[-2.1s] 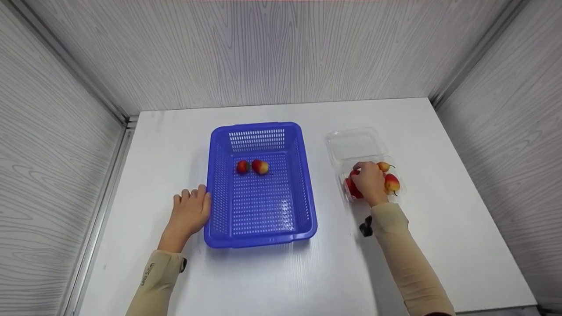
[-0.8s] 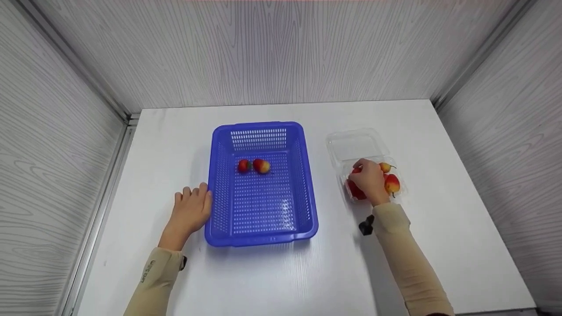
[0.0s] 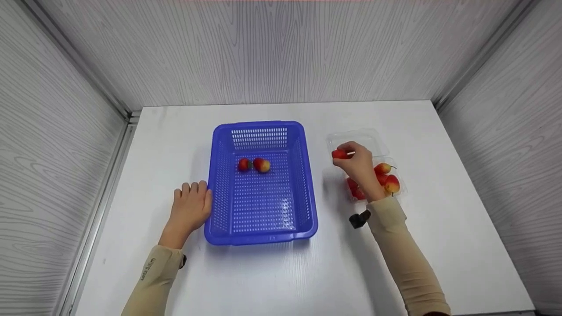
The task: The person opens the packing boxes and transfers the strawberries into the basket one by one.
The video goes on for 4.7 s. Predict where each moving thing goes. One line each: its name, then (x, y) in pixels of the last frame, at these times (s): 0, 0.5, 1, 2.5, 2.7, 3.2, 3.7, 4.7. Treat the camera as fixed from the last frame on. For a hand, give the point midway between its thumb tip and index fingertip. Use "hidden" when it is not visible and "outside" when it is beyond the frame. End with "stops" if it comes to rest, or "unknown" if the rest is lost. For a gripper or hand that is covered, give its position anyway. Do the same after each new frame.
small red strawberry: (339, 154) (313, 142) (289, 146) (275, 161) stops
right hand: (332, 151) (308, 140) (285, 144) (273, 157) (273, 157) (274, 158) (276, 151) (330, 138)

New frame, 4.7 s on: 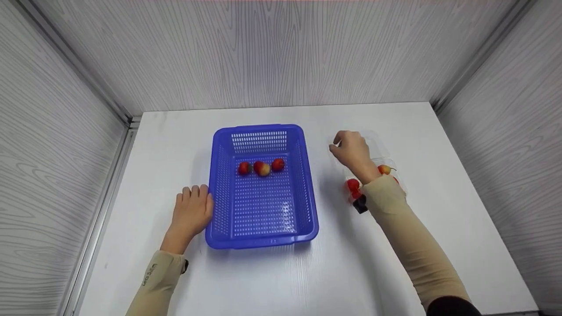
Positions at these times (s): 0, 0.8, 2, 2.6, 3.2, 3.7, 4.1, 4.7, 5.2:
small red strawberry: (353, 184) (353, 184) (353, 178) (352, 167) (312, 157) (279, 165) (263, 173) (243, 186) (241, 186)
right hand: (329, 141) (348, 174) (347, 174) (347, 163) (308, 152) (276, 161) (260, 169) (242, 180) (241, 180)

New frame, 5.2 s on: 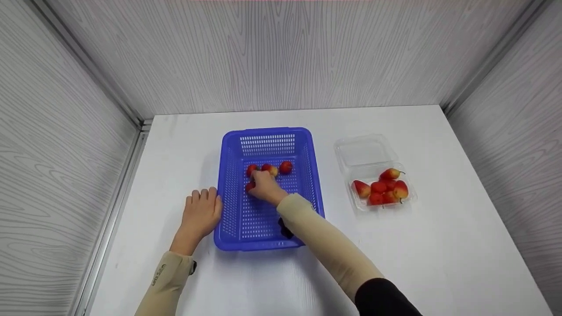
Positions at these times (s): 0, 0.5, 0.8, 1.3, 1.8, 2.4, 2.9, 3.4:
right hand: (249, 183) (249, 183) (249, 184) (248, 183) (243, 184) (246, 183) (250, 182) (261, 168)

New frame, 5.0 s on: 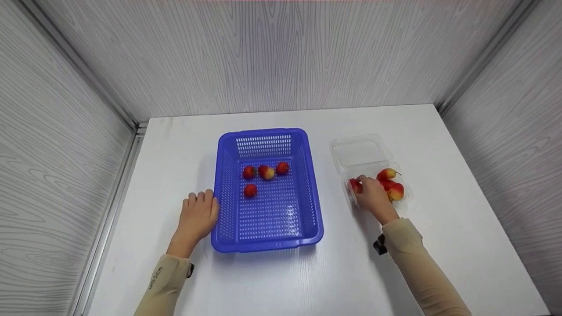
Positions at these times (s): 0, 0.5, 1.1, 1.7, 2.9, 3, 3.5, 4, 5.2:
large red and yellow strawberry: (356, 185) (358, 186) (355, 184) (359, 183) (341, 172) (337, 172) (311, 172) (292, 174) (270, 186)
right hand: (350, 182) (351, 183) (344, 180) (349, 180) (334, 169) (330, 169) (307, 169) (287, 171) (268, 181)

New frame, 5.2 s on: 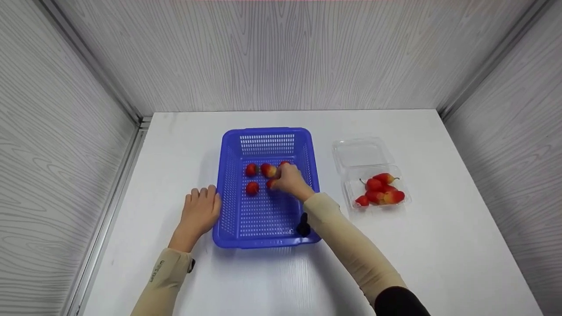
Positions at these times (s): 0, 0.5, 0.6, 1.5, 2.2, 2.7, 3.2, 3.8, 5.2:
small red strawberry with stem: (374, 184) (374, 184) (374, 184) (374, 184) (374, 184) (369, 185) (368, 184) (367, 180) (324, 169)
right hand: (270, 179) (267, 183) (267, 183) (309, 158) (370, 171) (364, 181) (361, 181) (358, 177) (315, 165)

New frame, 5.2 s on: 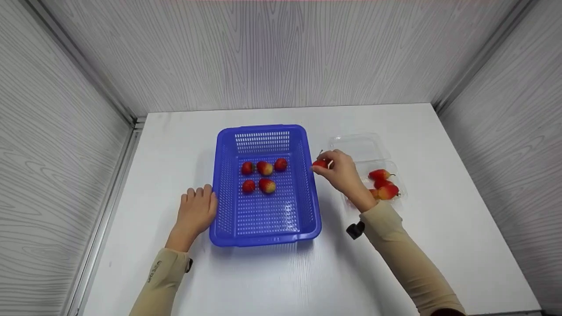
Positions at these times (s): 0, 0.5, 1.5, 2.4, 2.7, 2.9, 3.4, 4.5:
small red strawberry with stem: (320, 165) (296, 163) (282, 180) stops
red and yellow strawberry with stem: (379, 175) (379, 175) (379, 175) (379, 175) (379, 175) (379, 175) hidden (369, 179)
right hand: (310, 161) (289, 160) (277, 173) (274, 170) (282, 148) (306, 136) (369, 157) (362, 174)

